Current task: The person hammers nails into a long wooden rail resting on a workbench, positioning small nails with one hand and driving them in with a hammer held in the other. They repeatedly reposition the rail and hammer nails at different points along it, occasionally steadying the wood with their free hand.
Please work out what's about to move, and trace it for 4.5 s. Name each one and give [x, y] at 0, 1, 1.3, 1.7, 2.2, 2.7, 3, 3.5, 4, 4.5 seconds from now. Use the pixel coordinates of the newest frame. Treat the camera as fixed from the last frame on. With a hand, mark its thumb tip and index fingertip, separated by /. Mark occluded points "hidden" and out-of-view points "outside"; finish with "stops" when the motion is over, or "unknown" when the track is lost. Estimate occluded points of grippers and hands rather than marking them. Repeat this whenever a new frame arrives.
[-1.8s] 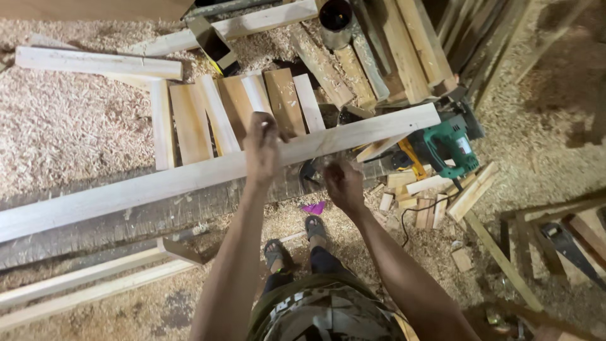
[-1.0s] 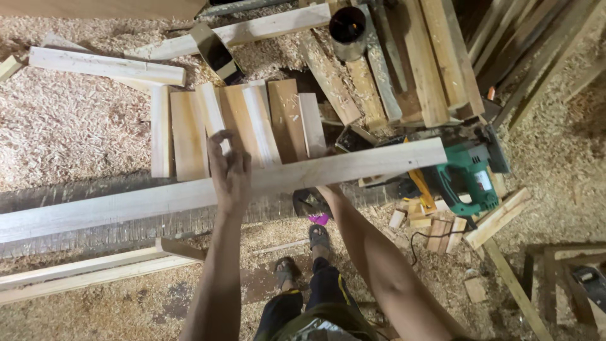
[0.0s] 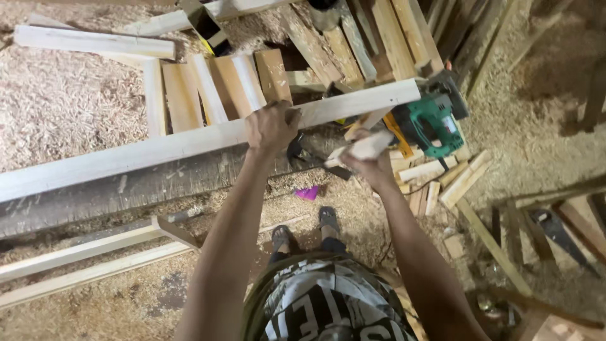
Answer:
long pale wooden rail: [204, 139] [198, 139] [190, 139] [190, 139] [190, 139] [190, 139] [190, 139] [190, 139] [195, 138] [205, 133]
short pale wooden plank: [362, 149] [349, 149] [365, 133] [369, 109] [338, 151] [364, 166] [379, 177] [419, 193] [366, 133] [335, 133]
thin brown bark strip: hidden hidden [351, 119] [309, 109] [297, 113] [298, 113] [298, 109] [283, 104] hidden hidden
left hand: [296, 113]/[288, 113] [285, 122]/[295, 109] [296, 126]/[303, 119] [290, 109]/[291, 108] [276, 96]/[278, 95] [270, 95]/[270, 95] [242, 81]/[242, 74] [222, 78]/[214, 73] [310, 118]/[287, 97] [332, 126]/[315, 96]
right hand: [342, 158]/[353, 139] [339, 160]/[361, 131] [359, 145]/[381, 112] [365, 118]/[366, 92] [339, 149]/[331, 143] [357, 148]/[339, 143] [375, 154]/[356, 151] [422, 179]/[387, 167] [355, 133]/[375, 115] [320, 126]/[344, 105]

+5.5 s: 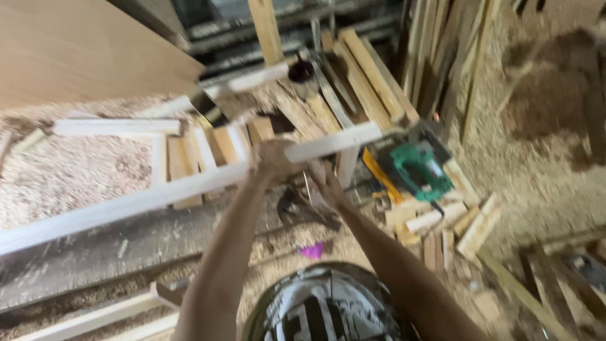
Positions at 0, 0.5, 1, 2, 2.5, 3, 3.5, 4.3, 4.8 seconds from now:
short pale wooden plank: [318, 187] [313, 179] [311, 185] stops
left hand: [313, 170]/[299, 152] [306, 172]/[290, 138] [306, 167]/[296, 145] [304, 163]/[293, 140] [305, 165]/[292, 139] [305, 165]/[292, 138] [305, 169]/[293, 142] stops
right hand: [309, 167]/[313, 156] [307, 158]/[307, 148] [306, 155]/[303, 144] [302, 155]/[302, 137] [302, 155]/[301, 139] [303, 154]/[298, 139] [303, 159]/[303, 151] stops

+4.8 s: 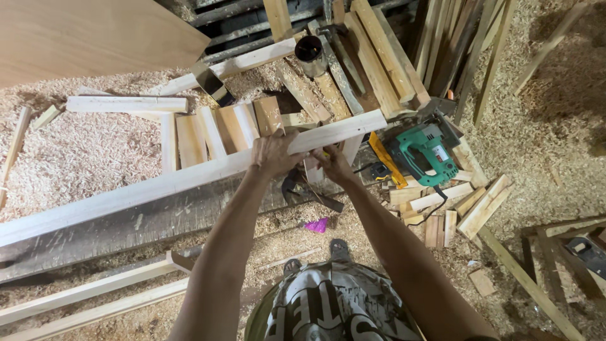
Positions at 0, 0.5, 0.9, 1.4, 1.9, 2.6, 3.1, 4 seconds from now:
claw hammer: [309, 193] [309, 193] [309, 193] [309, 193] [309, 193] [309, 193] [308, 198] [355, 150]
left hand: [310, 156]/[299, 128] [312, 157]/[299, 129] [290, 150]/[290, 133] [304, 152]/[285, 141] [283, 108]/[282, 90] [301, 132]/[303, 125] [302, 128]/[301, 125] [312, 136]/[320, 132]
right hand: [307, 144]/[305, 137] [307, 144]/[306, 137] [314, 127]/[316, 127] [298, 114]/[298, 118] [289, 128]/[289, 128] [317, 169]/[317, 177] [322, 219]/[325, 196] [352, 164]/[355, 165]

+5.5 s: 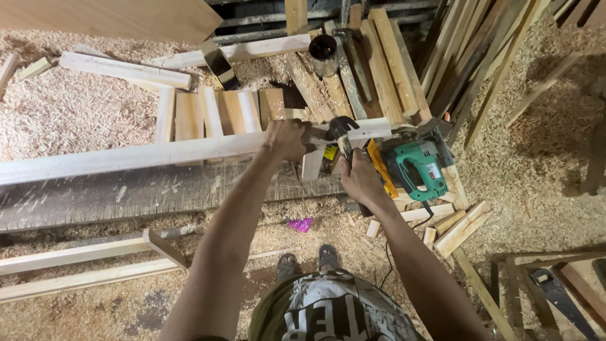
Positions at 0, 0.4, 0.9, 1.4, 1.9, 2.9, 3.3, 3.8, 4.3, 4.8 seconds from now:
claw hammer: [345, 144] [348, 142] [337, 140] [336, 143] [339, 134] [343, 146] [325, 107] [303, 99] [329, 104] [350, 133]
left hand: [319, 148]/[300, 135] [316, 141]/[305, 129] [318, 150]/[312, 124] [317, 150]/[312, 132] [320, 146]/[315, 122] [308, 146]/[300, 131] [274, 103]/[281, 87] [298, 113]/[307, 118] [320, 141]/[315, 129] [310, 131]/[314, 130]
right hand: [342, 157]/[351, 157] [344, 152]/[352, 153] [335, 147]/[340, 151] [330, 153]/[338, 153] [337, 147]/[347, 144] [342, 159]/[350, 161] [313, 135]/[321, 128] [300, 122]/[307, 112] [322, 128]/[330, 122] [346, 144]/[349, 151]

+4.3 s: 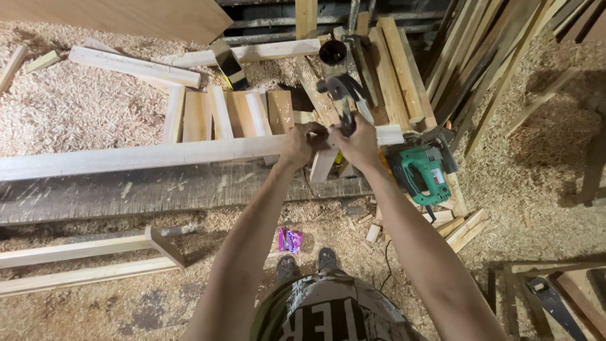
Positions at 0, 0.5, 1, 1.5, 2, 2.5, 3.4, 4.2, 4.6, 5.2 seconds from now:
claw hammer: [345, 109] [365, 139] [354, 137] [346, 145] [351, 146] [336, 147] [338, 148] [316, 192] [275, 191] [256, 185]
left hand: [330, 144]/[325, 132] [319, 134]/[323, 133] [322, 138]/[326, 139] [314, 139]/[320, 138] [310, 132]/[299, 136] [306, 138]/[299, 141] [303, 133]/[299, 141] [279, 137]/[272, 144] [269, 149]/[263, 141] [273, 159]/[259, 144]
right hand: [333, 131]/[341, 126] [358, 148]/[360, 155] [350, 152]/[356, 144] [344, 158]/[349, 151] [347, 156]/[354, 152] [334, 159]/[348, 137] [342, 162]/[356, 144] [326, 203]/[328, 202] [279, 203]/[281, 194] [253, 169]/[260, 160]

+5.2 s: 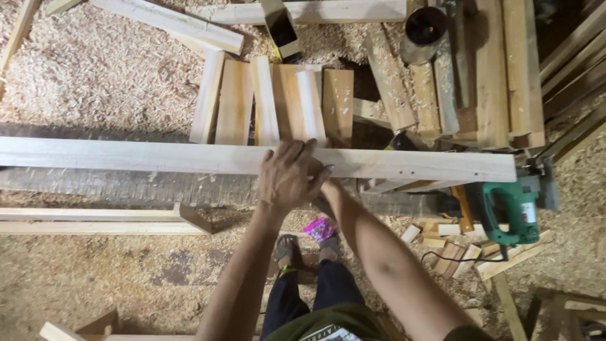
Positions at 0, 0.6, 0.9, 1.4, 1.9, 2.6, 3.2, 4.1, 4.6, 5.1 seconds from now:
long pale wooden rail: [246, 159] [238, 161] [241, 143] [238, 119] [236, 125] [235, 125] [236, 125] [238, 122] [242, 122] [245, 124]
short tan wooden board: [338, 107] [340, 105] [328, 160] [335, 220] [343, 194] [350, 195] [347, 196] stops
left hand: [326, 167]/[310, 143] [310, 168]/[298, 139] [323, 157]/[308, 128] [330, 138]/[321, 109] [331, 145]/[324, 109] [325, 155]/[325, 113] [352, 155]/[341, 116] [354, 152]/[336, 115] stops
right hand: [294, 157]/[303, 146] [337, 130]/[349, 126] [333, 168]/[343, 163] [341, 224]/[355, 204] [361, 185]/[370, 172] [357, 153]/[362, 140] [360, 139]/[355, 127] stops

